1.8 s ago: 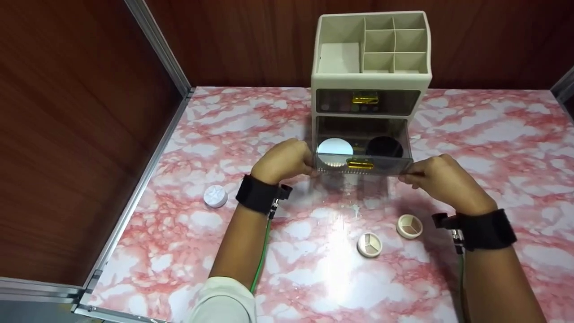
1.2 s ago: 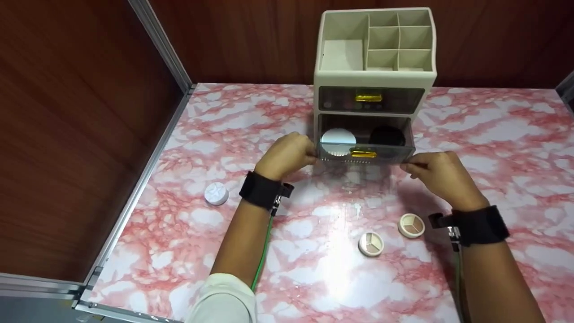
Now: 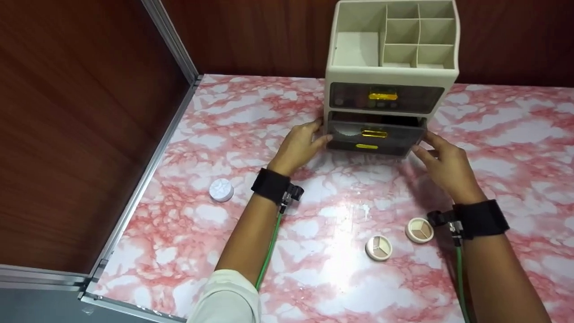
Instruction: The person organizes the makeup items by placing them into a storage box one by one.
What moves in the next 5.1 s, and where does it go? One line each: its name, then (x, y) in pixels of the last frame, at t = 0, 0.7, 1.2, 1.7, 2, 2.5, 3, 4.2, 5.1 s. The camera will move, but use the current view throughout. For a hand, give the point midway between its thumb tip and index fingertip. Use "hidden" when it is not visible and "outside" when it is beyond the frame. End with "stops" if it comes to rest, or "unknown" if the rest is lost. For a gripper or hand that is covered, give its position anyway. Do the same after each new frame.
smoky clear drawer with gold handle: (368, 147) (368, 147) (368, 147) (368, 147) (368, 147) (368, 144) (367, 144) (367, 155) (368, 171)
right hand: (419, 134) (417, 134) (418, 134) (417, 135) (412, 147) (383, 147) (376, 145) (376, 157) (374, 185)

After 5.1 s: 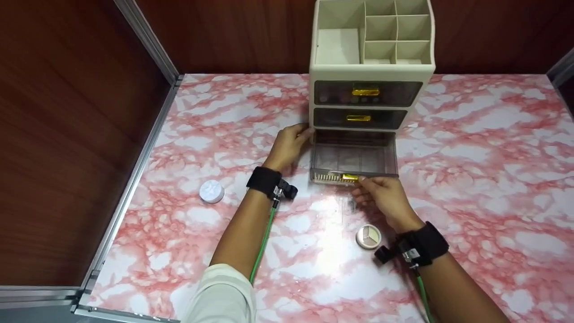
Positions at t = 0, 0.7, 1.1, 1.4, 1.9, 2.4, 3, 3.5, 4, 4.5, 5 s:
round cream concealer palette, brown shades: (405, 217) (405, 217) (405, 217) (405, 217) (402, 214) (371, 169) (334, 156) (327, 161) (327, 163) stops
right hand: (361, 177) (385, 176) (416, 157) (411, 177) (397, 213) (367, 165) (331, 151) (324, 157) stops

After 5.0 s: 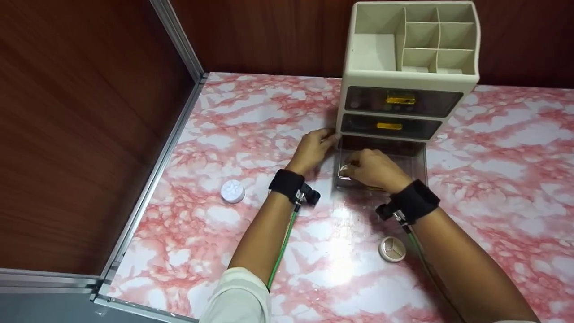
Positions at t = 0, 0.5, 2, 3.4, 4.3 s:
right hand: (349, 166) (350, 166) (368, 161) (390, 248) (389, 247)

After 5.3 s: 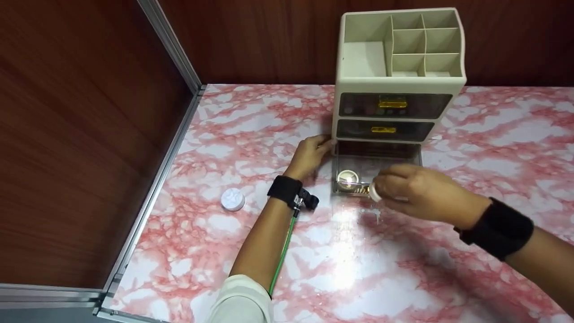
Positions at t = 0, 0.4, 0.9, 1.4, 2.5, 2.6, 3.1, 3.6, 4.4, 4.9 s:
round cream concealer palette, light shades: (380, 189) (380, 172) (376, 173) (374, 175) (372, 177) stops
right hand: (383, 192) (379, 172) (374, 170) (370, 172) (370, 176) (370, 176) (370, 175) (370, 175) (370, 175) (377, 168)

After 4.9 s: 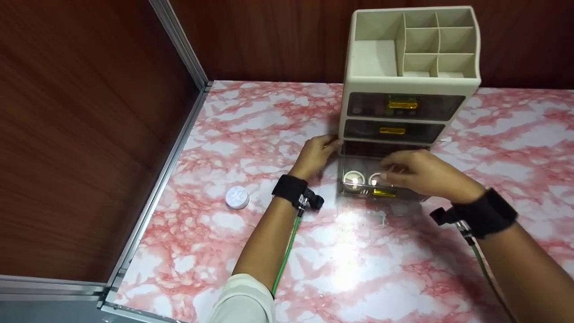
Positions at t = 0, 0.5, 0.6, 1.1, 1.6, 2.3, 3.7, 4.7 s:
small round translucent white jar: hidden hidden hidden hidden hidden hidden (286, 194) (347, 179)
left hand: (347, 139) (347, 138) (347, 139) (346, 141) (347, 140) (330, 145) (298, 188) (361, 176)
right hand: (384, 169) (451, 125) (467, 116) (462, 126) (439, 139) stops

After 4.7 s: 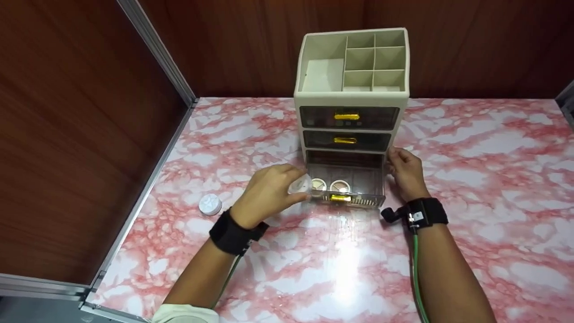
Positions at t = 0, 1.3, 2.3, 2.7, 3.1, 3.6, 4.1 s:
small round translucent white jar: (300, 185) (364, 178) (370, 184) (369, 186) stops
left hand: (312, 182) (377, 176) (383, 186) (383, 187) (382, 188) (379, 183) (355, 175)

